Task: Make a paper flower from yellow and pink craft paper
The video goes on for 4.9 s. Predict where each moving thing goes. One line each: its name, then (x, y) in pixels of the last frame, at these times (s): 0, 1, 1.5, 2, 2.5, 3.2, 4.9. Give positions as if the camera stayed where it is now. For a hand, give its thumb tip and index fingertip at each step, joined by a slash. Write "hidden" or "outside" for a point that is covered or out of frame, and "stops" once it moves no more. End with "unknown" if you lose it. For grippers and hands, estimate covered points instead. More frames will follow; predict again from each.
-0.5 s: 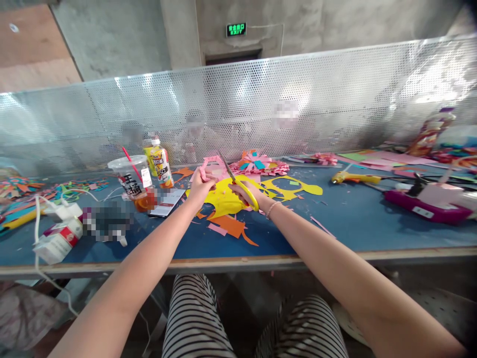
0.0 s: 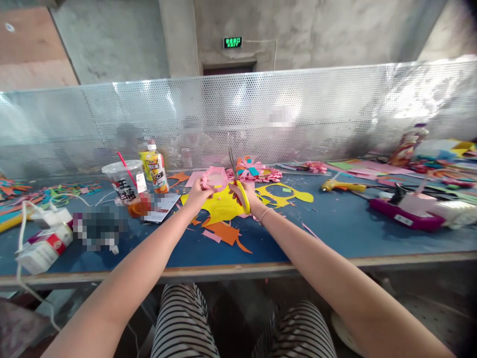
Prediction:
yellow and red handled scissors: (238, 182) (241, 180) (235, 187) (232, 188) (231, 188) (232, 190) hidden
left hand: (215, 191)/(209, 182) (222, 192)/(215, 182) (212, 184)/(204, 178) (214, 183)/(206, 176) (214, 184)/(207, 177) (214, 184)/(207, 178) (210, 183)/(205, 173)

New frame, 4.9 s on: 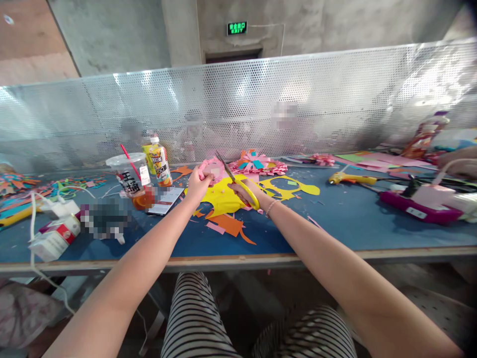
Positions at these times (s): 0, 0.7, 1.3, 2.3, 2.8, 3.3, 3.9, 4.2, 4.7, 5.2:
yellow and red handled scissors: hidden (244, 174) (246, 174) (236, 179) stops
pink paper ring: (213, 169) (220, 181) (224, 180) (209, 164) (211, 162) stops
left hand: (214, 175)/(209, 165) (218, 177)/(217, 170) (224, 179)/(219, 174) (216, 173)/(211, 174) (219, 174)/(214, 174) stops

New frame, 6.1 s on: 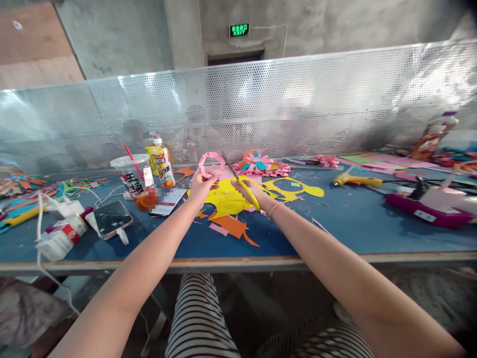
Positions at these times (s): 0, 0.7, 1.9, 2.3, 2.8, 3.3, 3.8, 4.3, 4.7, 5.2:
pink paper ring: (212, 165) (215, 166) (214, 166) (215, 168) (222, 175) (225, 176) (224, 178) (208, 165) (213, 167) (215, 170)
left hand: (219, 175)/(214, 175) (222, 177)/(218, 177) (221, 178)/(217, 177) (220, 178)/(215, 178) (220, 186)/(218, 178) (222, 185)/(219, 179) (230, 185)/(223, 181) (218, 175)/(214, 176) (223, 179)/(219, 179) (224, 180)/(221, 180)
right hand: (229, 182)/(234, 190) (228, 182)/(234, 191) (232, 177)/(237, 187) (237, 182)/(247, 185) (234, 179)/(237, 182) (233, 181)/(237, 182) (229, 181)/(237, 186) (226, 185)/(231, 189) (225, 185)/(232, 191) (224, 184)/(233, 195)

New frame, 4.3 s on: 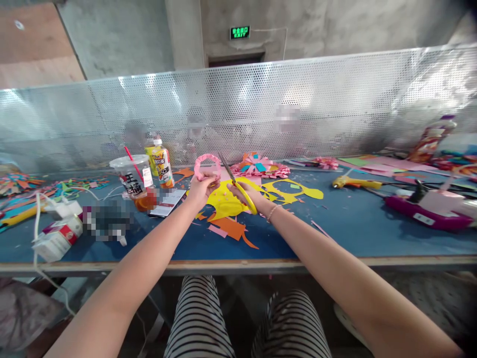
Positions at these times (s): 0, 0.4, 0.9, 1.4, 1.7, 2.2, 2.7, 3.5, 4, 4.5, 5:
yellow and red handled scissors: (236, 184) (235, 185) (235, 185) (234, 185) (234, 186) (234, 185) (247, 178) (247, 179) (241, 178) (243, 178) (245, 178)
pink paper ring: (208, 166) (213, 169) (215, 172) (214, 170) (213, 170) (208, 169) (221, 176) (228, 179) (221, 178) (223, 179) (224, 183)
left hand: (218, 177)/(213, 177) (222, 180)/(218, 181) (224, 181)/(221, 182) (223, 181)/(220, 181) (222, 180)/(219, 181) (217, 178)/(213, 178) (227, 185)/(221, 183) (212, 171)/(214, 177) (218, 177)/(216, 183) (222, 183)/(220, 184) (223, 185)/(221, 185)
right hand: (226, 186)/(231, 191) (225, 187)/(232, 193) (224, 186)/(233, 196) (223, 188)/(232, 196) (223, 188)/(233, 197) (224, 189)/(232, 196) (234, 177)/(237, 184) (230, 185)/(236, 187) stops

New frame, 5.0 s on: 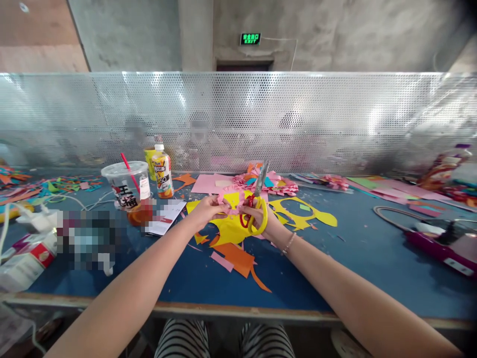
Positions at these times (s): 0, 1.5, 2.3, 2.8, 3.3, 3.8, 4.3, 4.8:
yellow and red handled scissors: (256, 199) (270, 191) (267, 192) (252, 203) (252, 199) (259, 194) (260, 193) (252, 200)
pink paper ring: (231, 203) (241, 199) (239, 201) (239, 217) (242, 219) (238, 220) (238, 220) (234, 231)
left hand: (231, 207)/(228, 205) (227, 208)/(219, 207) (222, 201)/(224, 204) (217, 203)/(217, 203) (205, 206)/(197, 202) (227, 206)/(228, 206) (230, 214)/(227, 212) (231, 218)/(228, 218)
right hand: (239, 206)/(245, 206) (252, 200)/(255, 199) (249, 199)/(257, 197) (242, 207)/(247, 204) (241, 207)/(248, 205) (244, 205)/(250, 200) (246, 202)/(252, 201) (255, 212)/(261, 210)

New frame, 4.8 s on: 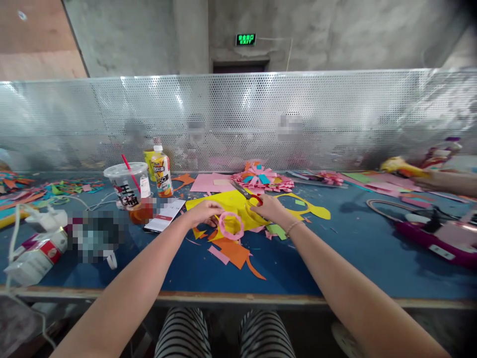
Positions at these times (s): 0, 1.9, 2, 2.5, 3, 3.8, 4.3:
yellow and red handled scissors: (250, 197) (253, 207) stops
pink paper ring: (231, 226) (240, 233) (238, 232) (237, 225) stops
yellow hot glue gun: (399, 166) (337, 189) (333, 177) (274, 172) (259, 197) (256, 200) (255, 200)
left hand: (228, 213)/(225, 214) (235, 221)/(233, 220) (233, 220)/(231, 220) (228, 219)/(226, 220) (225, 219)/(226, 218) (224, 220)/(226, 219) (227, 219)/(228, 216)
right hand: (252, 207)/(258, 206) (352, 196)/(351, 196) (344, 187)/(346, 184) (277, 187)/(277, 183) (258, 206)/(265, 197) stops

